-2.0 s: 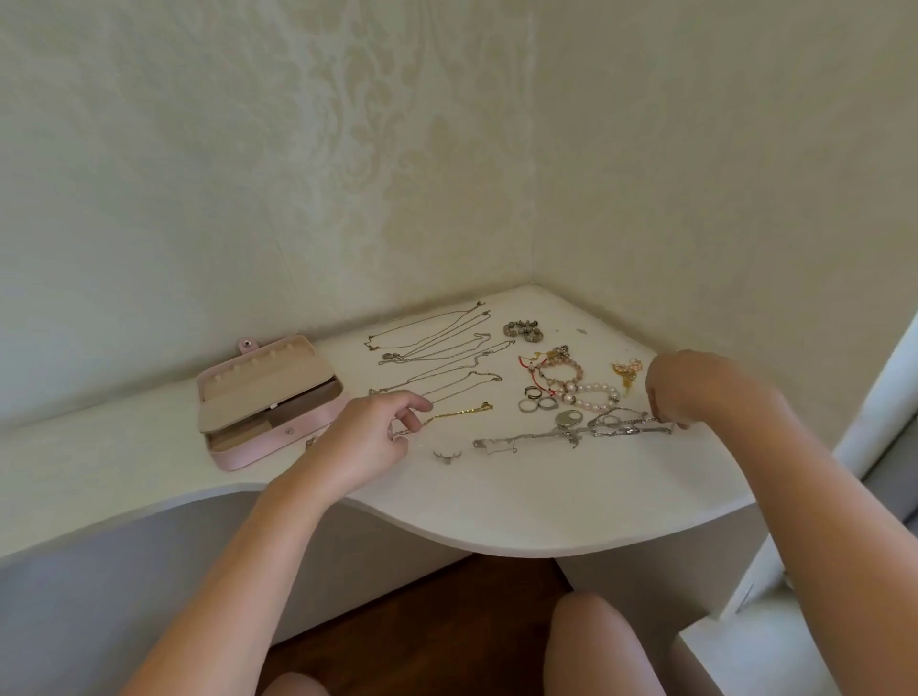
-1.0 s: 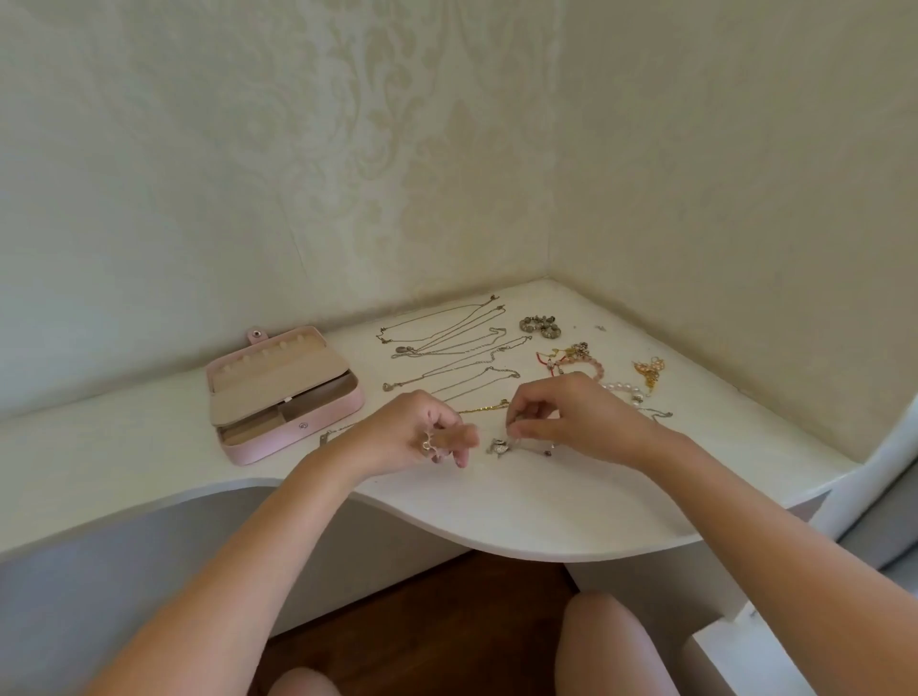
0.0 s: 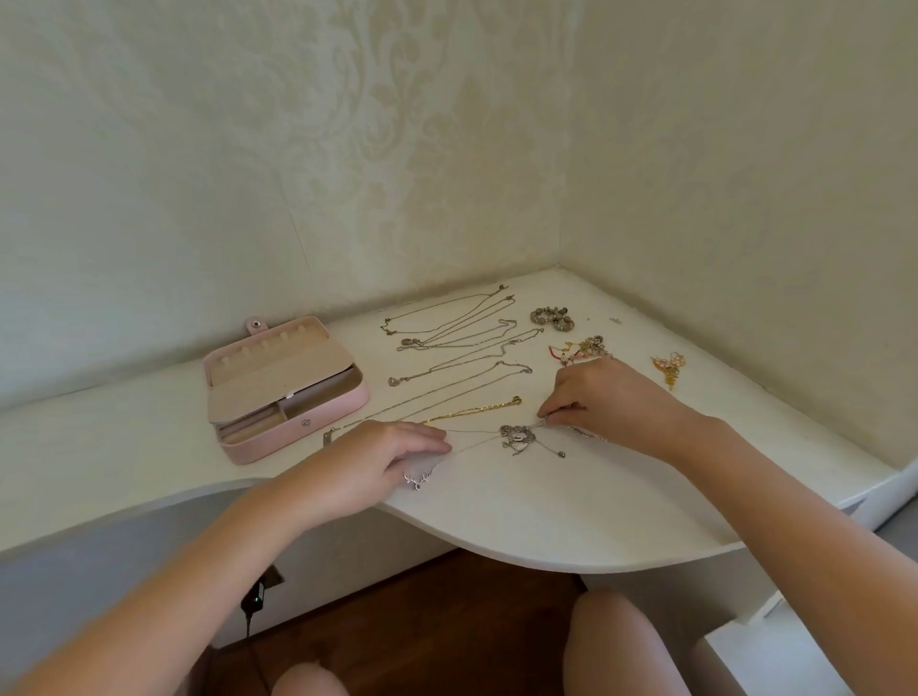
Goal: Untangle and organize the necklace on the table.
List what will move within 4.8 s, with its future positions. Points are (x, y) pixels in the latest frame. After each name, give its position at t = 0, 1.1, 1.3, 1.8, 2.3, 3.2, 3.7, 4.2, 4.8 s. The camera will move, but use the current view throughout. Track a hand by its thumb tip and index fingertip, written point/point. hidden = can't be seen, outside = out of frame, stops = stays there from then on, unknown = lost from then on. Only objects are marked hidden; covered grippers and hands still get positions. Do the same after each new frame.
thin silver necklace with charms: (515, 438) (518, 432) (519, 430) (530, 441) (531, 448) stops
bunched silver chain: hidden hidden (633, 437) (633, 437) (633, 437) (666, 430) (681, 428) (725, 421) (694, 429)
left hand: (404, 455)/(456, 442) (521, 473)/(502, 407) (519, 479)/(500, 413) (521, 503)/(530, 441) (526, 500)/(502, 484) (505, 467)/(493, 440) (503, 471)/(498, 417) (503, 471)/(507, 421) (504, 472)/(498, 418)
right hand: (542, 412)/(529, 412) (517, 386)/(523, 387) (550, 344)/(549, 341) (671, 292)/(663, 275) (676, 240)/(671, 232) (569, 445)/(574, 447) (766, 384)/(757, 384) (576, 424)/(590, 432) (726, 376)/(721, 386)

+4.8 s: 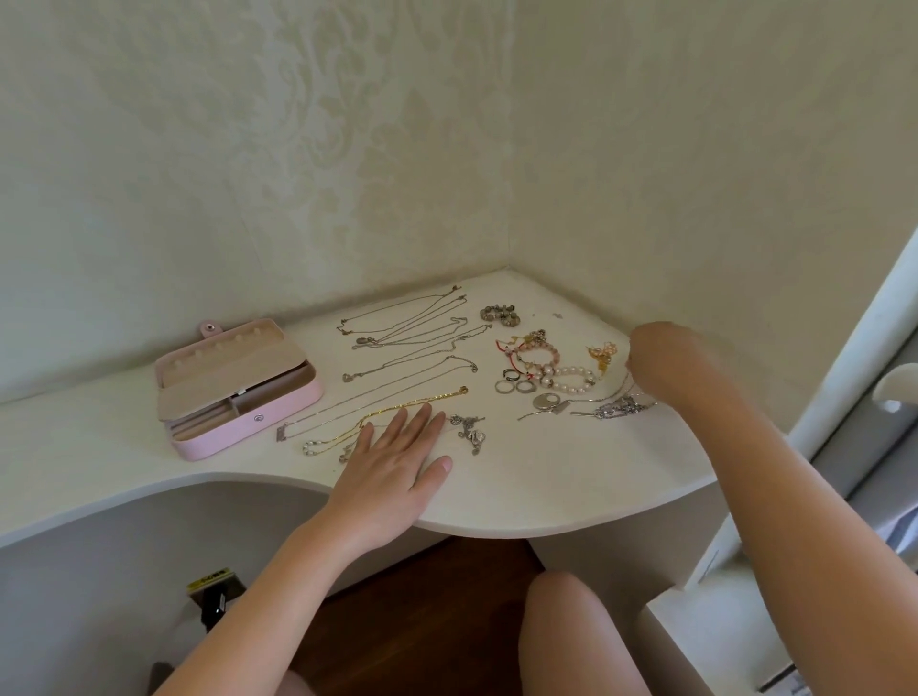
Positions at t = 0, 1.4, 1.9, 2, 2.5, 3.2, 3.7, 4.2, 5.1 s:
thin silver necklace with charms: (468, 431) (497, 412) (475, 413) (473, 412) (463, 406) (458, 389) (453, 394) (461, 377) (461, 379)
bunched silver chain: (620, 408) (649, 394) stops
left hand: (447, 454)/(444, 405) (449, 455)/(463, 418) (452, 469)/(471, 429) (452, 470)/(471, 430) (423, 390)/(427, 389) (436, 363)/(443, 386) (431, 359)/(447, 371) (437, 362)/(449, 350) (455, 374)/(455, 350)
right hand: (648, 360)/(644, 369) (461, 411)/(467, 401) (450, 375)/(457, 381) (451, 373)/(456, 381) (432, 371)/(441, 380) (437, 355)/(445, 368) (446, 407)/(441, 402) (449, 366)/(442, 372) (454, 367)/(452, 367)

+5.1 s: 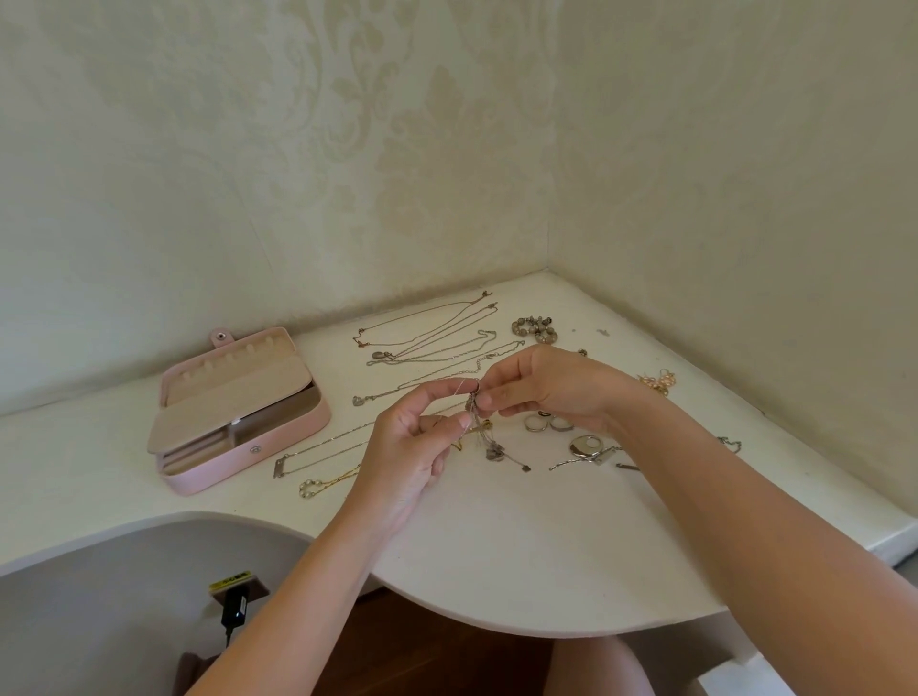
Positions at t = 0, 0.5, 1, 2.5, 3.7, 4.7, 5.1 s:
thin silver necklace with charms: (480, 420) (474, 404) (474, 384) (476, 408) (473, 403) (475, 395) (480, 401)
left hand: (473, 414)/(475, 385) (464, 411)/(470, 381) (479, 412)/(470, 370) (487, 425)/(478, 367) (485, 418)/(471, 359) (496, 429)/(475, 363) (504, 438)/(486, 368)
right hand: (473, 404)/(471, 404) (498, 342)/(537, 363) (516, 325)/(502, 350) (464, 408)/(473, 402) (466, 391)/(466, 391) (468, 405)/(471, 406) (471, 416)/(469, 415)

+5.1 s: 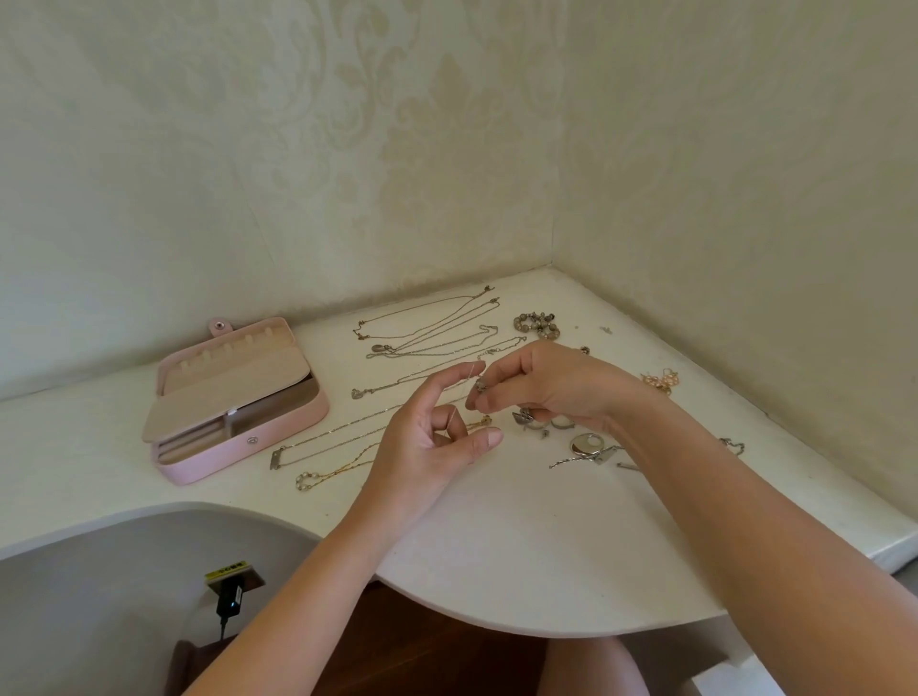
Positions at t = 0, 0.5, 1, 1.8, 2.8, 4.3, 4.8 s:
thin silver necklace with charms: (480, 396) (478, 395) (472, 378) (464, 364) (469, 360) (613, 370) (579, 454)
left hand: (504, 434)/(487, 363) (499, 431)/(479, 362) (507, 430)/(448, 333) (517, 441)/(440, 322) (483, 419)/(424, 324) (437, 399)/(453, 408) (474, 463)/(415, 492)
right hand: (471, 412)/(469, 410) (473, 415)/(475, 413) (472, 406)/(460, 402) (466, 382)/(466, 382) (488, 388)/(490, 357) (687, 245)/(687, 338) (630, 423)/(657, 449)

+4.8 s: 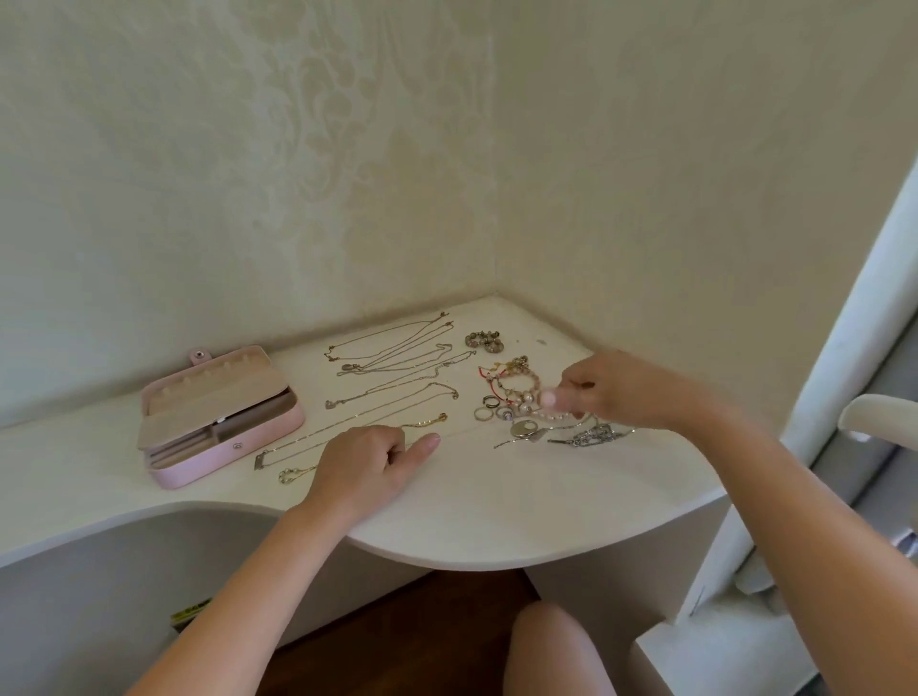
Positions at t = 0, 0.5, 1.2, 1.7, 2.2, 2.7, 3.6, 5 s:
thin silver necklace with charms: (509, 425) (517, 446) (506, 444) (509, 436) (513, 423) (510, 416) (511, 420) (500, 422)
left hand: (429, 439)/(383, 472) (426, 470)/(381, 484) (408, 422)/(396, 461) (502, 421)/(506, 393) (504, 420)/(506, 416) (502, 409)/(506, 401) (502, 412)/(499, 411) (474, 386)/(469, 402)
right hand: (538, 390)/(569, 419) (567, 490)/(576, 473) (510, 439)/(501, 438) (519, 429)/(507, 426) (503, 401)/(503, 383) (513, 391)/(505, 379) (516, 393)/(513, 381) (508, 396)/(493, 388)

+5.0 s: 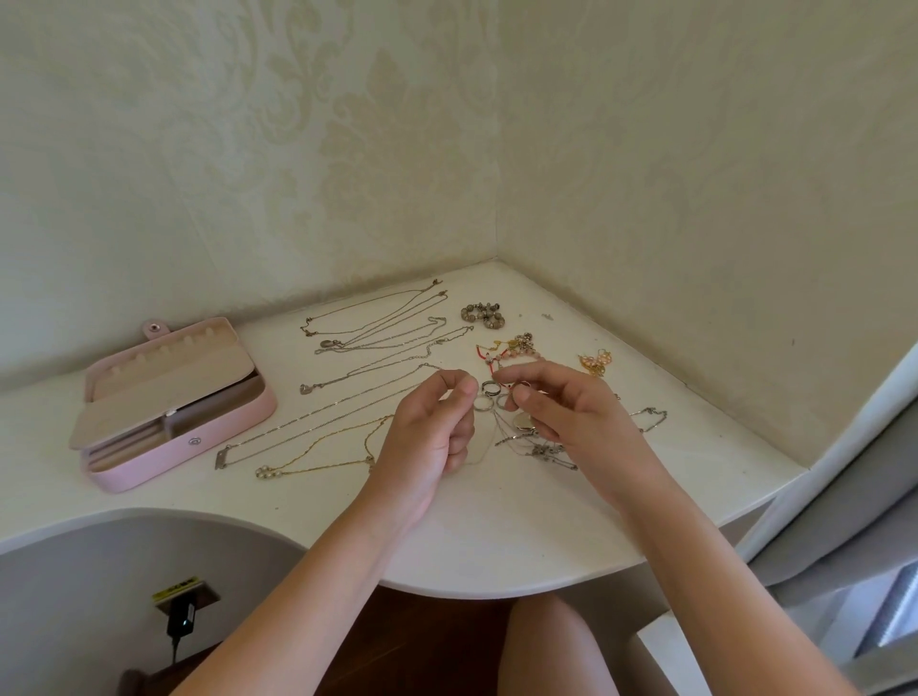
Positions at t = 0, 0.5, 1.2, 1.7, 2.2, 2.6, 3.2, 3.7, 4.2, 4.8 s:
left hand: (475, 378)/(468, 398) (468, 374)/(465, 394) (500, 397)/(506, 407) (449, 369)/(435, 409) (464, 373)/(461, 395) (490, 395)/(468, 412) (475, 384)/(449, 425) (465, 398)/(465, 425) (468, 403)/(471, 429) (440, 395)/(442, 412)
right hand: (514, 390)/(496, 380) (507, 387)/(503, 395) (476, 378)/(475, 383) (513, 358)/(510, 383) (538, 309)/(541, 396) (546, 325)/(582, 375) (536, 312)/(567, 396) (547, 317)/(572, 377) (551, 294)/(549, 312) (562, 331)/(541, 341)

